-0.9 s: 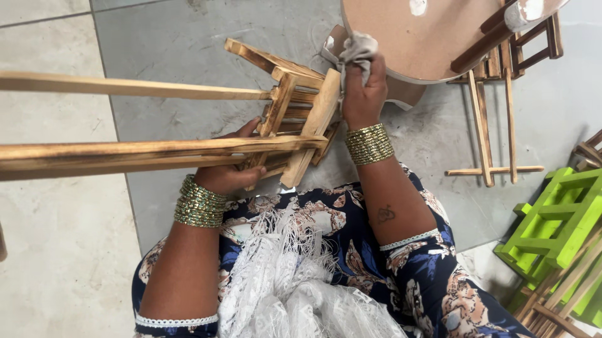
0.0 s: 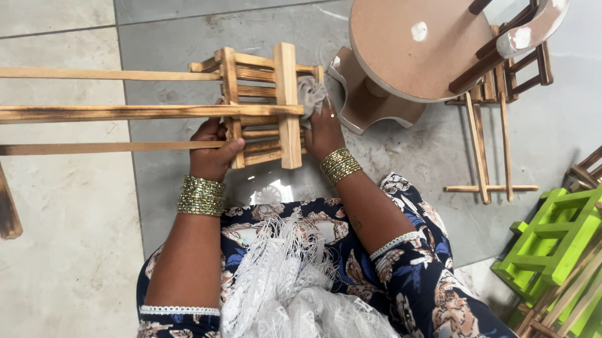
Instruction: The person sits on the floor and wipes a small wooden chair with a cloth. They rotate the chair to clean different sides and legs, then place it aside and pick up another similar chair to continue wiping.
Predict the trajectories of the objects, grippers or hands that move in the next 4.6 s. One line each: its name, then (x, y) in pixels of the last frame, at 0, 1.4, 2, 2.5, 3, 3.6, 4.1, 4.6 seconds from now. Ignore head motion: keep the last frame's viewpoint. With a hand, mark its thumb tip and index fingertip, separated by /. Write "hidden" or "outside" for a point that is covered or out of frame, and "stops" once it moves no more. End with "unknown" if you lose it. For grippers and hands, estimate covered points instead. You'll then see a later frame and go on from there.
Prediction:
small scorched wooden chair with long rails: (221, 111) (241, 120) (223, 111) (230, 105) (240, 125) (259, 147) (254, 151) (257, 157)
grey wiping cloth: (311, 95) (331, 93) (311, 126) (289, 131) (287, 159) (319, 108) (321, 111) (325, 119)
left hand: (240, 144)/(225, 106) (257, 154)/(245, 108) (247, 143)/(230, 103) (265, 135)/(246, 104) (273, 143)/(251, 109) (295, 168)/(283, 123) (291, 173)/(282, 126) (290, 176)/(285, 129)
right hand: (309, 129)/(308, 102) (329, 121)/(341, 91) (311, 151)/(308, 134) (298, 152)/(287, 132) (293, 178)/(294, 158) (322, 127)/(317, 109) (325, 126)/(317, 110) (330, 133)/(325, 114)

